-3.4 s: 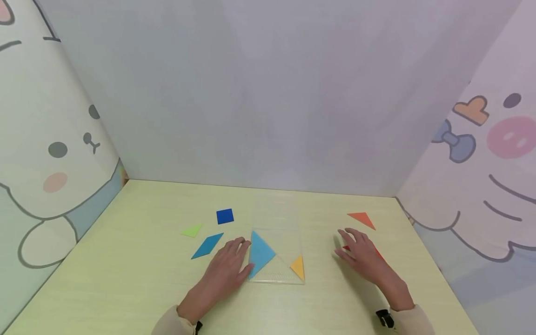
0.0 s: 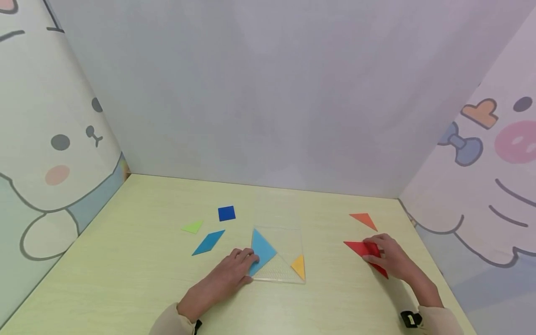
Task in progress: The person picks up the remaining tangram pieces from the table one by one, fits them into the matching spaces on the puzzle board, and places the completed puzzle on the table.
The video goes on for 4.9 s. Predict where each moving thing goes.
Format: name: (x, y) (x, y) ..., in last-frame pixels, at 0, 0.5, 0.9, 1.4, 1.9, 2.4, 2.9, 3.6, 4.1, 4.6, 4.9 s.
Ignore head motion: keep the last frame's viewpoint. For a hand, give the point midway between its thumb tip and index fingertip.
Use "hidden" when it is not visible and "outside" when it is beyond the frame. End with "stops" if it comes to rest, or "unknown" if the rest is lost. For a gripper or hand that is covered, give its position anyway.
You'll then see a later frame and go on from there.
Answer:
large red triangle piece: (368, 254) (368, 255) (367, 256) (365, 256) (361, 255) (356, 256) (345, 255) (333, 253) (324, 254) (313, 258) (308, 259)
right hand: (367, 255) (367, 257) (368, 255) (367, 252) (363, 250) (358, 251) (346, 249) (332, 246) (322, 248) (311, 251) (306, 253)

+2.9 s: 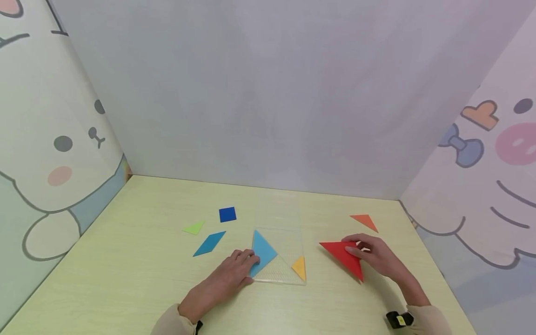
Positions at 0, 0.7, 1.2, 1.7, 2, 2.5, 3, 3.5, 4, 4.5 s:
large red triangle piece: (346, 256) (334, 255) (324, 255) (313, 259) (308, 260) (299, 264) (290, 267) (282, 269) (278, 270) (278, 271)
right hand: (347, 250) (333, 248) (323, 249) (312, 252) (307, 255) (297, 258) (288, 261) (280, 263) (276, 264) (273, 266)

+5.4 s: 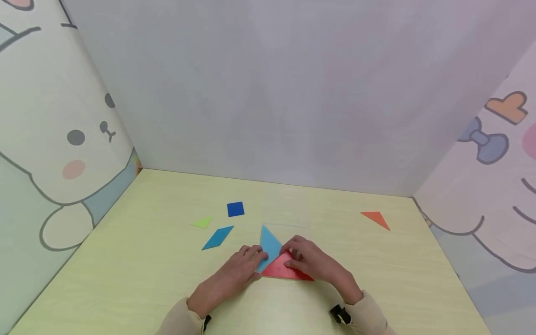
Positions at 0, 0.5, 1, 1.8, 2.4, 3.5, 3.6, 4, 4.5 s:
left hand: (264, 272) (264, 271) (264, 271) (265, 273) (265, 273) (253, 259) (251, 256) (238, 247) (224, 238)
right hand: (283, 265) (285, 263) (284, 266) (284, 270) (286, 277) (293, 278) stops

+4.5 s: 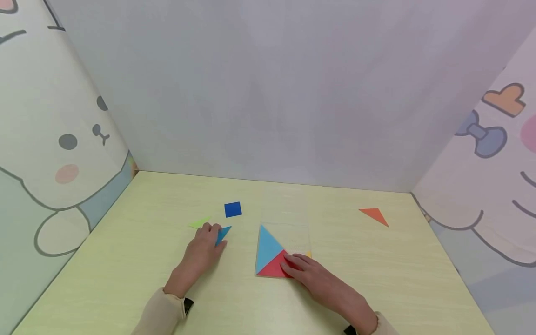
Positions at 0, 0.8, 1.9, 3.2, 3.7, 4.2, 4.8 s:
blue parallelogram piece: (218, 237) (216, 237) (221, 234) (242, 230) (250, 229) (257, 227) (267, 228)
left hand: (221, 239) (215, 239) (219, 238) (241, 230) (249, 228) (258, 227) (269, 226)

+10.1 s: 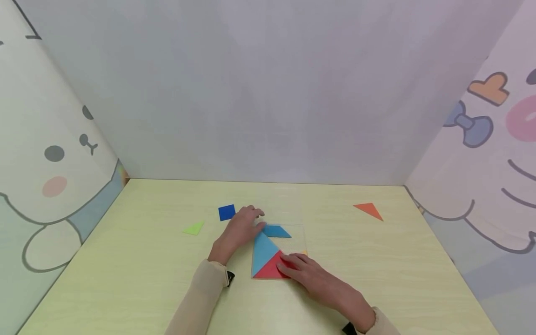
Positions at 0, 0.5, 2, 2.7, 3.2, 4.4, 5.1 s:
dark blue square piece: (227, 212) hidden (227, 211) (229, 211) (230, 212) (243, 209) (257, 214)
left hand: (264, 223) (248, 216) (229, 211) (229, 212) (228, 209) (239, 205) (257, 211)

